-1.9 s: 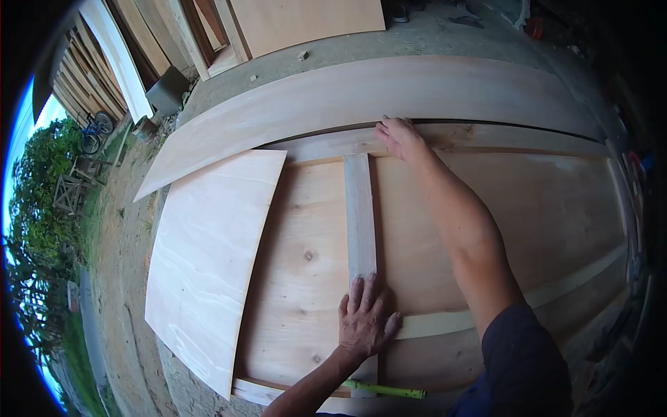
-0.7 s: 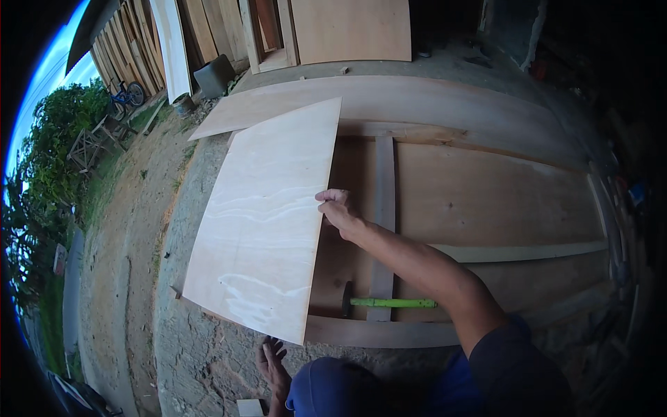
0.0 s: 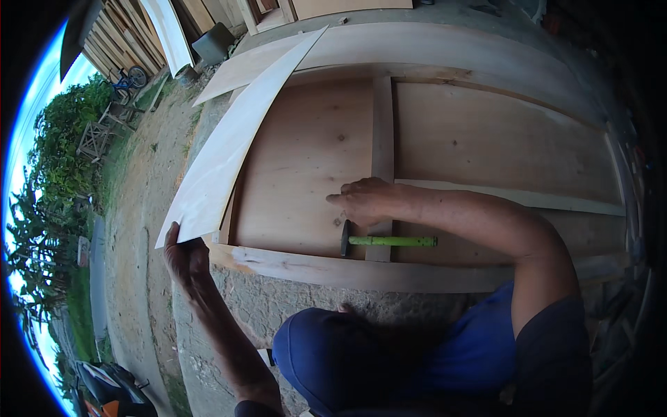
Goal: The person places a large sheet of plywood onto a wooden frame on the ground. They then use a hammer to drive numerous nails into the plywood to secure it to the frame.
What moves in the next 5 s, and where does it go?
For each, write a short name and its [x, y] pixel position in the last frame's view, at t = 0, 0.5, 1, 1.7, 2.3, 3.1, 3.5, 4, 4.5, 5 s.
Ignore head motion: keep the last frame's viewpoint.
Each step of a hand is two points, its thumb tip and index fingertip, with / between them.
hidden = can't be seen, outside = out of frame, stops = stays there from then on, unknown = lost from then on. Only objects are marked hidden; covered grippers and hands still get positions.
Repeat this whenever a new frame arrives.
pale rectangular plywood sheet: [227, 151] [306, 170] [313, 182] [308, 186] [312, 185] [313, 191] [314, 195] [285, 199] [280, 193] [280, 191]
hammer with green handle: [386, 241] [454, 188] [500, 189] stops
left hand: [174, 225]/[179, 212] [294, 263]/[299, 253] [251, 274]/[246, 270] [228, 260]/[220, 251] [212, 256]/[210, 253] [210, 251]/[211, 254] [212, 252]/[212, 254] [219, 253]/[217, 251] [226, 259]/[221, 251] [227, 257]/[220, 253]
right hand: [349, 211]/[337, 200] [475, 206]/[457, 183] [417, 263]/[411, 236] [402, 238]/[406, 226] [392, 256]/[396, 250] [396, 257]/[393, 252] [388, 281]/[386, 256] [390, 288]/[382, 264] [394, 286]/[387, 262] [395, 286]/[389, 262]

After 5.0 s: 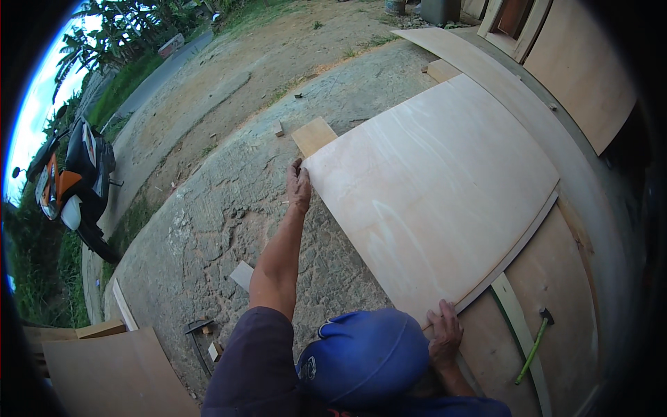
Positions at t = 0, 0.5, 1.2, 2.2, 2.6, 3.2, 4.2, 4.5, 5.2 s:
pale rectangular plywood sheet: [438, 188] [436, 185] [437, 189] [451, 182] stops
left hand: [304, 169]/[300, 159] [300, 163]/[298, 158] [313, 170]/[302, 165] [442, 255]/[456, 229] [450, 259]/[464, 239] [451, 246]/[470, 226] [444, 240]/[462, 226] [441, 235]/[459, 223] [444, 250]/[459, 234]
right hand: [414, 335]/[431, 315] [409, 332]/[425, 310] [412, 327]/[426, 308] [393, 307]/[402, 291] [490, 359]/[501, 351] outside outside outside outside

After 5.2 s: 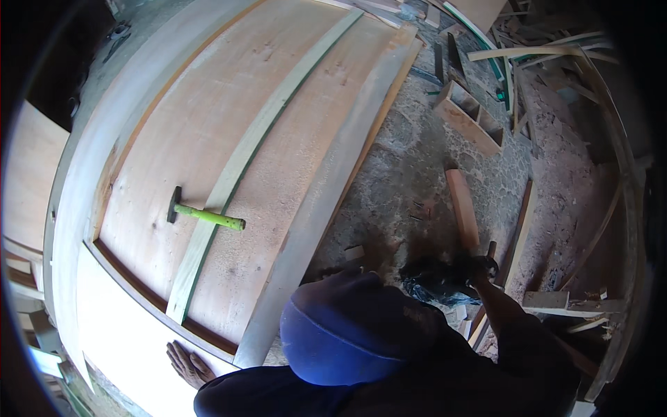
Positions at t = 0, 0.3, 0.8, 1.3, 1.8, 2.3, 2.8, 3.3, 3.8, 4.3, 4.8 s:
black plastic bag: [443, 279] [464, 284] hidden hidden hidden hidden hidden hidden hidden hidden hidden
handful of small nails: hidden hidden hidden hidden hidden hidden hidden [145, 339] [141, 358] stops
right hand: [465, 256]/[467, 252] [457, 214]/[456, 211] [423, 194]/[422, 192] [425, 197]/[424, 195] [456, 210]/[454, 208] [487, 226]/[484, 225] [469, 184]/[466, 180] [152, 326]/[155, 322] [138, 324]/[138, 320] [189, 234]/[184, 227] [216, 195]/[205, 177]

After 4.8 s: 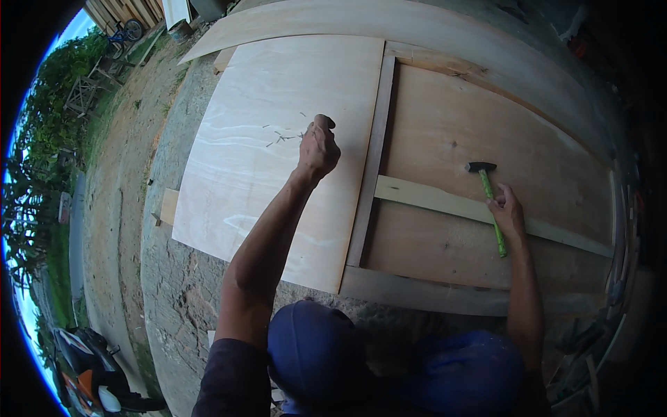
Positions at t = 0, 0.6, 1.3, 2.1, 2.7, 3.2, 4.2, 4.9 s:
hammer with green handle: [493, 206] [398, 245] [373, 290] [351, 294] [357, 278] [324, 275] [353, 295] [353, 297]
small steel nail: hidden [268, 268] [331, 283] [333, 278] [332, 283] hidden hidden hidden
left hand: [327, 135]/[328, 126] [270, 265]/[269, 258] [333, 282]/[330, 281] [333, 279]/[326, 278] [331, 284]/[327, 279] [324, 287]/[325, 281] [325, 287]/[324, 283] [325, 291]/[324, 287]
right hand: [487, 202]/[496, 185] [404, 254]/[393, 224] [387, 301]/[380, 278] [384, 303]/[358, 286] [367, 292]/[363, 274] [336, 279]/[338, 270] [388, 301]/[355, 291] [387, 299]/[352, 288]

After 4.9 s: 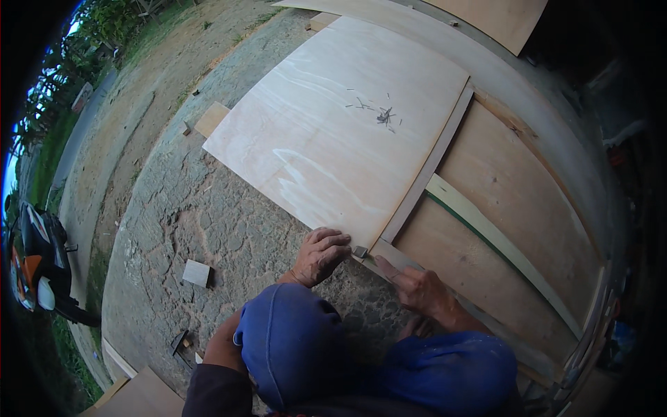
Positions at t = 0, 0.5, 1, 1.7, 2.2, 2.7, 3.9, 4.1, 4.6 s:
hammer with green handle: [379, 266] [394, 252] [426, 248] [430, 242] [285, 158] [267, 158] [199, 137] [196, 139] [190, 141]
small steel nail: hidden hidden hidden [273, 132] [242, 137] [215, 141] [223, 139] [223, 142] [218, 144]
left hand: [345, 255]/[348, 249] [348, 247]/[350, 239] [345, 104]/[340, 98] [272, 130]/[270, 129] [240, 155]/[236, 154] [203, 140]/[205, 138] [219, 140]/[217, 142] [219, 144]/[217, 143] [226, 150]/[229, 156]
right hand: [401, 283]/[380, 258] [403, 268]/[394, 242] [421, 260]/[430, 233] [433, 252]/[439, 227] [316, 168]/[309, 141] [289, 167]/[289, 147] [244, 157]/[234, 135] [244, 156]/[228, 132] [236, 159]/[225, 135]

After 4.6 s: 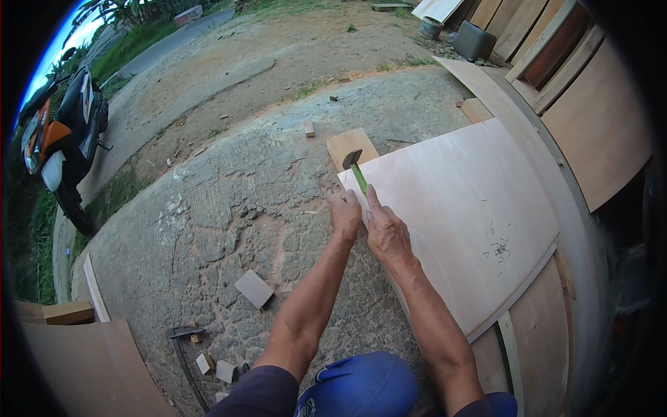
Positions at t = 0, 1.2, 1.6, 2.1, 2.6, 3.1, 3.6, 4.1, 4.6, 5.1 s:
hammer with green handle: [364, 186] [368, 184] [393, 194] [425, 220] [425, 220] [425, 220] [425, 220] [424, 245] [427, 297] [427, 293]
small steel nail: hidden hidden hidden hidden hidden [414, 243] [392, 256] [383, 266] [389, 265] [382, 259]
left hand: [351, 190]/[347, 196] [356, 198]/[362, 212] [356, 196]/[362, 207] [352, 198]/[331, 195] [391, 244]/[389, 226] [413, 247]/[414, 235] [396, 259]/[394, 251] [391, 267]/[388, 262] [391, 267]/[387, 262] [381, 255]/[369, 246]
right hand: [374, 218]/[375, 188] [379, 219]/[375, 188] [389, 211]/[391, 192] [480, 237]/[482, 234] [476, 230]/[478, 231] [420, 245]/[424, 245] [410, 254]/[415, 248] [418, 259]/[422, 250] [420, 317]/[428, 287] [420, 311]/[431, 280]

